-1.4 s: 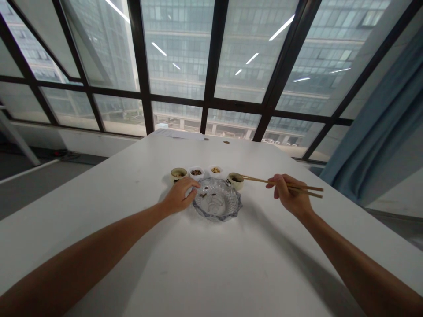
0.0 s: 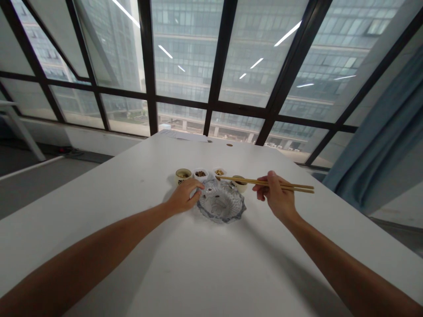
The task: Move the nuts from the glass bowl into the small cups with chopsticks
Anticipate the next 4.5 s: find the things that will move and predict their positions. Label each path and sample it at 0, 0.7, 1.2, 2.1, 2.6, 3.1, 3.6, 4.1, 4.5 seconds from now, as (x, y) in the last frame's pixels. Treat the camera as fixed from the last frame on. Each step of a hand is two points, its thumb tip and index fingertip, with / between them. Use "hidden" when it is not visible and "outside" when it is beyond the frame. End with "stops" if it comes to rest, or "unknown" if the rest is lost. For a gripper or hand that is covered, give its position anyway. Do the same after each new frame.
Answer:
pair of wooden chopsticks: (266, 183) (247, 194) (242, 197) (248, 197) (253, 198) (250, 193) (264, 192) (270, 211) (288, 189)
small dark nut: (210, 189) (210, 189) (211, 190) hidden hidden hidden (218, 189) (220, 182) (236, 175)
left hand: (200, 191)/(204, 191) (200, 191)/(204, 191) (200, 191)/(204, 191) (200, 191)/(203, 191) (200, 191)/(204, 192) (200, 191)/(203, 192) (200, 190)/(204, 191) (187, 184)/(185, 165) (195, 178)/(187, 163)
right hand: (269, 169)/(258, 180) (242, 187)/(242, 198) (233, 194)/(235, 204) (239, 189)/(241, 204) (245, 189)/(244, 203) (244, 184)/(242, 198) (269, 179)/(258, 191) (269, 203)/(256, 208) (296, 177)/(279, 187)

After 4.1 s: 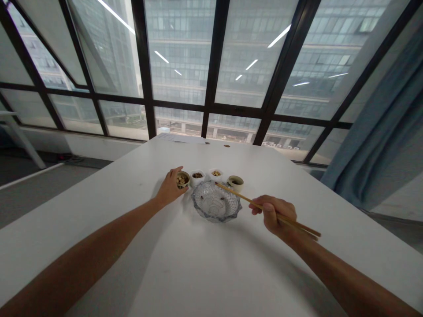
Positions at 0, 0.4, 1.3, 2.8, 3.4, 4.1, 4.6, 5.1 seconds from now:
pair of wooden chopsticks: (264, 209) (281, 187) (283, 193) (254, 198) (255, 197) (250, 191) (242, 194) (239, 199)
small dark nut: (216, 183) (231, 175) hidden hidden hidden hidden hidden hidden
small dark nut: (221, 199) (221, 199) hidden (221, 197) (219, 196) (212, 197) (210, 193) (210, 194)
left hand: (186, 186)/(183, 168) (193, 179)/(185, 165) (238, 189)/(239, 170) (195, 190)/(195, 193) stops
right hand: (262, 201)/(252, 207) (288, 175)/(273, 186) (279, 183)/(271, 192) (244, 191)/(248, 204) (247, 190)/(248, 203) (248, 180)/(244, 192) (233, 186)/(234, 199) (230, 191)/(234, 205)

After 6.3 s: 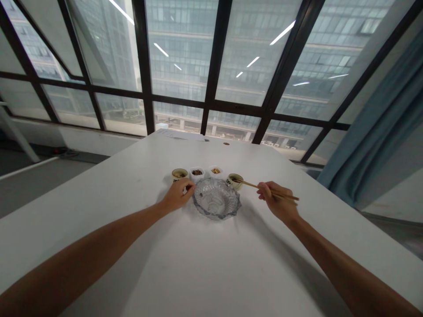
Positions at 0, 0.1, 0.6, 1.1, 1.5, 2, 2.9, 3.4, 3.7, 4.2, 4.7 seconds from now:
pair of wooden chopsticks: (267, 189) (272, 191) (237, 196) (240, 195) (273, 193) (266, 191) (228, 213) stops
cream cup with black characters: (179, 175) (179, 175) (179, 175) (179, 175) (179, 175) (179, 175) hidden hidden (199, 176) (228, 176) (247, 182)
white cup of dark red nuts: (197, 174) (197, 174) (197, 174) (197, 174) (197, 174) (197, 174) (198, 176) (199, 173) (214, 171) (245, 175) (265, 181)
white cup of pale nuts: (215, 173) (215, 173) (215, 173) (215, 173) (215, 173) (215, 173) (215, 173) (217, 174) (231, 174) (269, 180) (278, 183)
left hand: (194, 187)/(194, 191) (194, 187)/(194, 191) (194, 188)/(194, 191) (194, 187)/(194, 191) (195, 187)/(195, 191) (194, 187)/(194, 191) (194, 182)/(194, 177) (199, 175)/(200, 171) (213, 173)/(212, 163) (243, 177)/(242, 168) (262, 183)/(260, 173)
right hand: (260, 182)/(259, 192) (263, 181)/(259, 190) (232, 188)/(230, 199) (237, 185)/(232, 195) (267, 183)/(262, 189) (260, 183)/(257, 190) (231, 188)/(219, 183) (222, 176)/(219, 174) (234, 176)/(233, 175) (271, 181)/(270, 180) (286, 184)/(285, 180)

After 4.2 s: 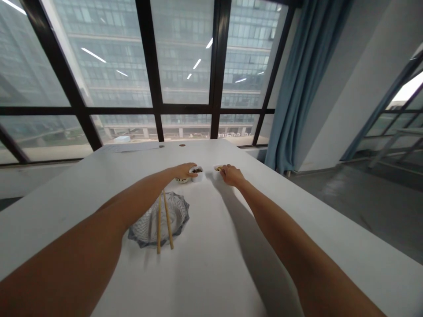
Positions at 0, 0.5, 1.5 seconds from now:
cut glass bowl: (161, 219) (161, 219) (171, 215)
cream cup with black characters: (182, 179) (201, 179) (203, 175)
white cup of dark red nuts: (197, 173) (215, 174) (219, 173)
white cup of pale nuts: (219, 172) (227, 172) (229, 170)
left hand: (198, 175)/(197, 166) (215, 176)/(213, 166) (143, 191)/(144, 189)
right hand: (221, 172)/(222, 171) (234, 170)/(233, 167) (193, 199)/(192, 200)

